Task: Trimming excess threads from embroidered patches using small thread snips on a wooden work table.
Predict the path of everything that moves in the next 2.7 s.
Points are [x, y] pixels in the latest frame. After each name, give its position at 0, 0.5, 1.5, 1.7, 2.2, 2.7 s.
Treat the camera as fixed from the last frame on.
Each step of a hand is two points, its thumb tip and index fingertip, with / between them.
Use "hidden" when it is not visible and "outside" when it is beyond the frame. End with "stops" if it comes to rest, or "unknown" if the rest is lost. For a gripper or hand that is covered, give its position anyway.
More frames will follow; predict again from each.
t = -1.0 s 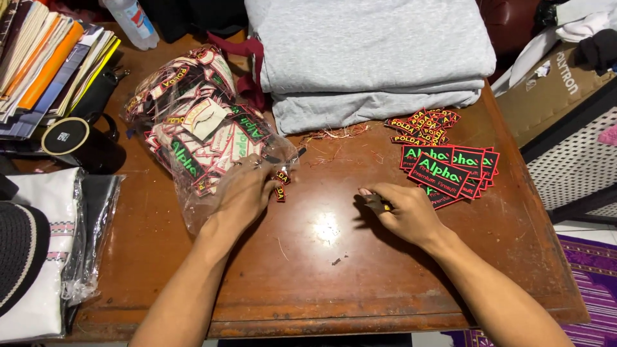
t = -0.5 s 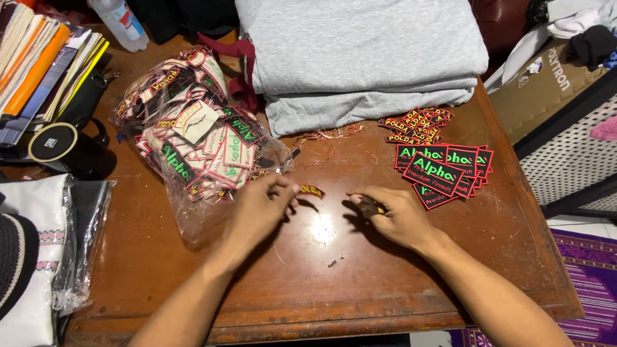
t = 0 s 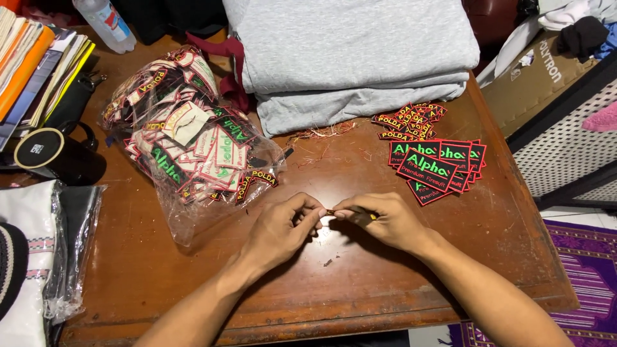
curved black POLDA patch with yellow letters: [326, 211] [317, 192] [335, 204] [342, 199] [329, 204] [331, 209]
small black and yellow thread snips: [363, 211] [375, 206] [369, 210] [377, 205] [367, 211] [364, 211]
left hand: [321, 211]/[323, 213] [302, 193]/[303, 196] [325, 212]/[325, 230] [303, 194]/[307, 215] [319, 201]/[322, 219] [323, 209]/[327, 219]
right hand: [337, 214]/[332, 212] [349, 202]/[345, 203] [346, 204]/[346, 221] [353, 198]/[354, 214] [345, 205]/[349, 216] [340, 210]/[335, 210]

